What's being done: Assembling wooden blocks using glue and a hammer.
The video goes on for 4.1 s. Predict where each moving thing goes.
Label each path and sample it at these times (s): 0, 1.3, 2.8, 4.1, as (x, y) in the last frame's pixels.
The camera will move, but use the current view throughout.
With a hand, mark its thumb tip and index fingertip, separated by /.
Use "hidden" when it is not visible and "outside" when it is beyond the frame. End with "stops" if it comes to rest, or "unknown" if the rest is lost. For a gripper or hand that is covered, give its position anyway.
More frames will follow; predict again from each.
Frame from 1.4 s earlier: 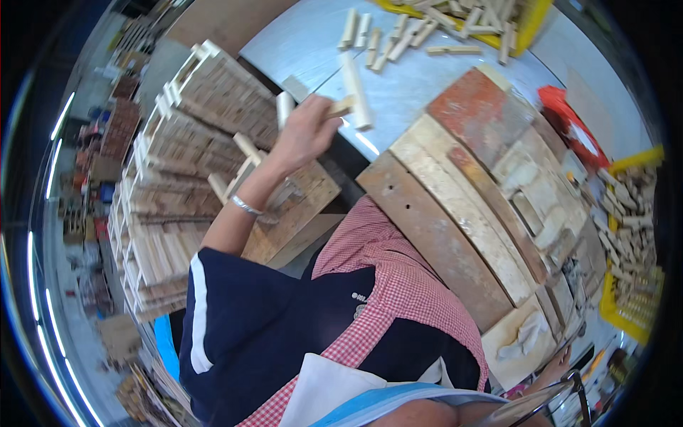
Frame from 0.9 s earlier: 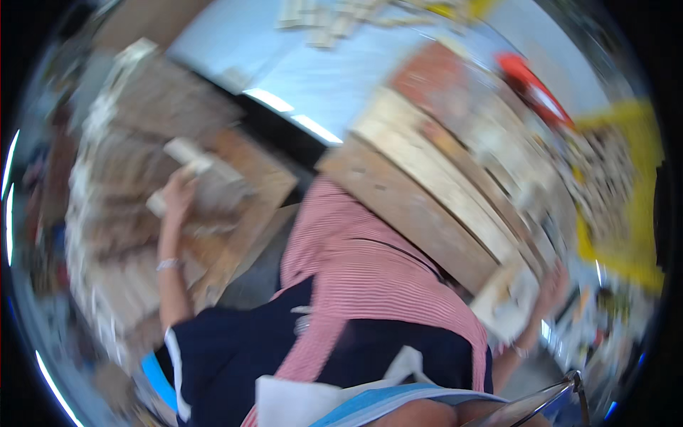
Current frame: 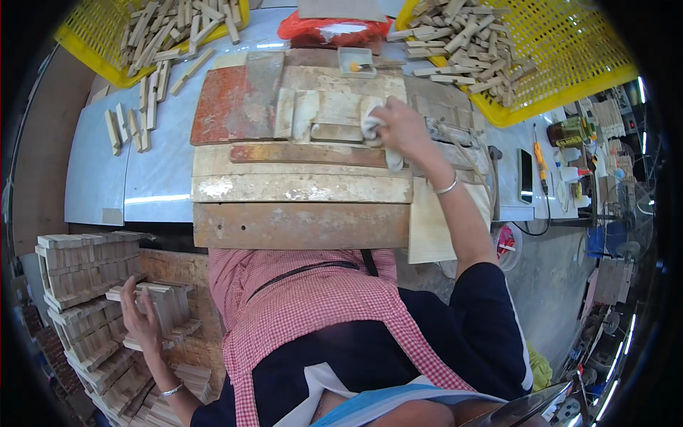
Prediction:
white rag: (378, 132) (436, 206) hidden hidden
bunch of notched wooden sticks: (171, 32) (171, 32) (171, 32) (185, 46)
left hand: (142, 292)/(131, 280) (119, 154)/(116, 153) unknown
right hand: (376, 127)/(373, 115) (415, 117)/(418, 108) (209, 131)/(215, 128) (197, 38)/(205, 20)

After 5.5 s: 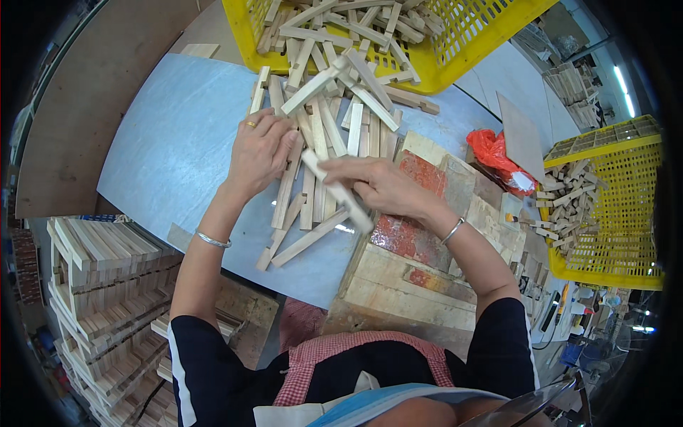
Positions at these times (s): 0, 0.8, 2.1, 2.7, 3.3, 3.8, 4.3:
notched wooden stick: hidden hidden (209, 122) (146, 146) (253, 151) (306, 175) (390, 170)
left hand: (293, 135)/(293, 122) (305, 122)/(297, 118) (163, 136)/(165, 140) (99, 191)/(110, 178) (185, 170)/(199, 167) (245, 170)/(264, 187) (315, 236)/(302, 229)
right hand: (353, 179)/(328, 174) (348, 114)/(338, 100) (397, 120)/(394, 109) (396, 116)/(393, 107) (367, 143)/(364, 130) (378, 178)/(373, 158) (420, 184)/(408, 175)

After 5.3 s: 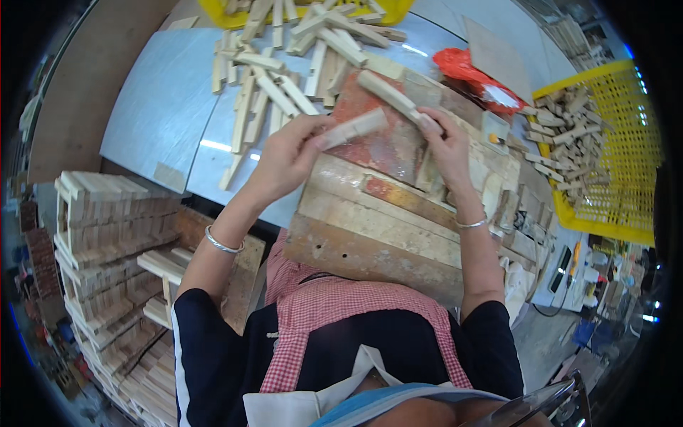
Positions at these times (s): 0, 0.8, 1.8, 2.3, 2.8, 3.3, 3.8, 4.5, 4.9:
notched wooden stick: (395, 99) (400, 131) (384, 124) stops
notched wooden stick: (347, 131) (392, 141) (378, 134) stops
notched wooden stick: hidden hidden (260, 21) (233, 60) (257, 105) (369, 160) (383, 149) (379, 144) (379, 144)
notched wooden stick: hidden hidden (324, 20) (418, 49) (428, 67) (408, 94) (392, 107) (392, 115) (392, 115)
notched wooden stick: hidden hidden hidden hidden hidden hidden hidden (298, 119) (285, 113)
notched wooden stick: hidden hidden hidden hidden hidden hidden (340, 45) (330, 41) (323, 29)
left hand: (321, 138)/(330, 123) (374, 140)/(382, 113) (258, 37)/(274, 34) (226, 88)/(248, 69) (246, 140)/(271, 113) (332, 171)/(344, 148) (351, 152)/(362, 143) (285, 121)/(296, 100) (275, 113)/(282, 99)
right hand: (424, 120)/(419, 112) (418, 124)/(410, 116) (340, 25)/(340, 27) (428, 65)/(428, 67) (450, 91)/(436, 81) (438, 106)/(431, 97) (430, 124)/(416, 119) (360, 56)/(356, 49) (330, 41)/(325, 24)

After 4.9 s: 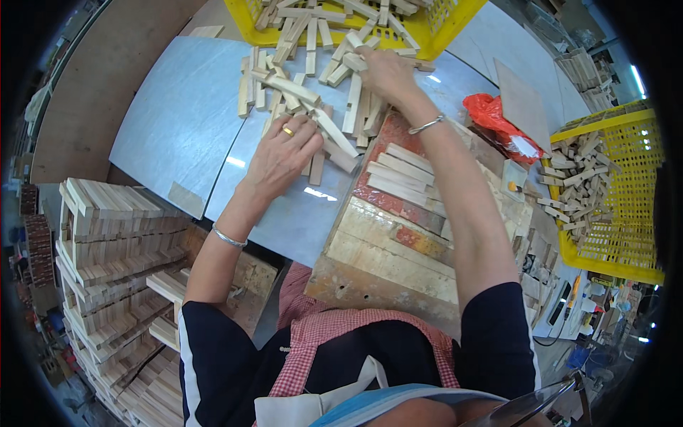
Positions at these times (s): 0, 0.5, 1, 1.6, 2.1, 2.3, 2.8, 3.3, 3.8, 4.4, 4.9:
notched wooden stick: (317, 149) (232, 140) (317, 153) (416, 201) (411, 194) stops
notched wooden stick: (361, 62) (448, 88) (466, 145) (433, 154) (436, 148) stops
notched wooden stick: hidden hidden hidden (293, 89) (293, 89) (293, 89) (293, 89) (292, 93) (302, 103) (416, 212) (410, 201)
notched wooden stick: (373, 61) (373, 61) (373, 61) (373, 61) (373, 61) (373, 61) (378, 68) (420, 41) (454, 97) (434, 132) (435, 133)
left hand: (306, 148)/(314, 134) (237, 150)/(239, 131) (311, 178)/(320, 153) (393, 203)/(404, 196) (281, 111)/(290, 102) (267, 106)/(271, 104) (257, 104)/(261, 104) (295, 83)/(287, 84) (304, 121)/(305, 95) (389, 217)/(412, 208) (348, 111)/(351, 105)
right hand: (365, 74)/(360, 54) (461, 95)/(462, 82) (491, 152)/(488, 138) (460, 169)/(454, 158) (424, 103)/(420, 101) (395, 76)/(388, 69) (385, 56)/(363, 48) (444, 60)/(427, 65) (475, 112)/(463, 115) (454, 136)/(454, 131) (422, 97)/(418, 91)

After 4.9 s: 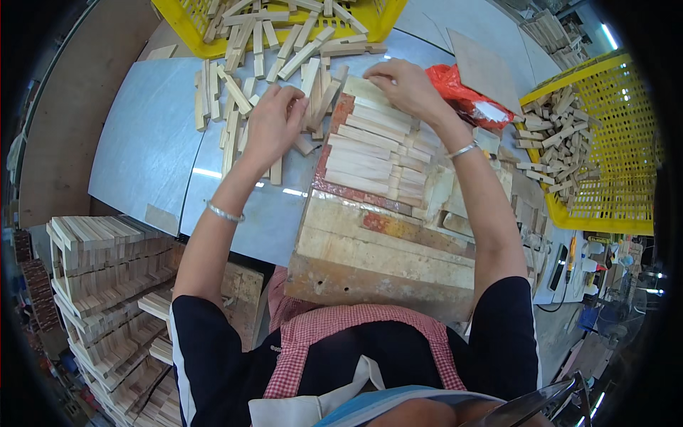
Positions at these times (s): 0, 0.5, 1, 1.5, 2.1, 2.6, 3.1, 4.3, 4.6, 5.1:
notched wooden stick: (307, 88) (299, 94) (235, 107) (338, 200) (363, 195) (362, 190) (355, 195) (356, 192) (362, 192) (364, 194)
notched wooden stick: (329, 98) (333, 102) (364, 51) (402, 101) (397, 101) (386, 96) (390, 101) (385, 108) stops
left hand: (299, 106)/(302, 99) (305, 82)/(291, 86) (219, 96)/(229, 88) (330, 195)/(302, 148) (343, 200)/(345, 182) (351, 199)/(356, 186) (337, 91)/(336, 70) (336, 206)/(315, 129) (344, 204)/(319, 127) (346, 205)/(324, 122)
right hand: (374, 78)/(369, 73) (335, 77)/(340, 71) (406, 62)/(404, 58) (433, 113)/(431, 108) (428, 112)/(421, 105) (416, 105)/(409, 100) (450, 97)/(428, 84) (388, 217)/(428, 163) (383, 207)/(422, 162) (382, 208)/(423, 162)

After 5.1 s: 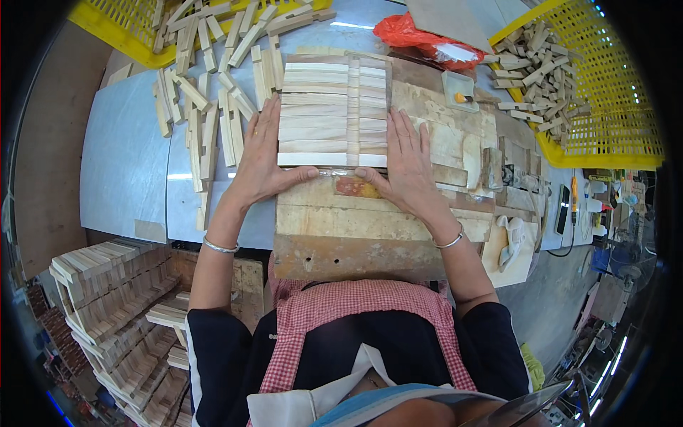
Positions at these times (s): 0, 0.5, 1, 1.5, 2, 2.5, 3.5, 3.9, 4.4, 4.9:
notched wooden stick: (333, 111) (330, 106) (329, 92) (327, 113) (335, 145) (362, 191) (404, 165) (404, 180) (404, 221) (415, 224)
left hand: (319, 175)/(279, 98) (311, 166)/(280, 100) (295, 142)/(280, 97) (267, 124)/(261, 111) (273, 152)/(272, 124) (296, 164)/(296, 156) (367, 273)/(361, 267) (320, 206)/(310, 200) (337, 193)/(342, 188) (354, 205)/(363, 205)
right hand: (357, 171)/(392, 116) (377, 148)/(396, 109) (393, 124)/(397, 109) (410, 125)/(419, 113) (424, 147)/(438, 135) (419, 182)/(431, 155) (458, 169)/(455, 143) (463, 177)/(457, 152) (439, 201)/(447, 176) (432, 202)/(448, 178)

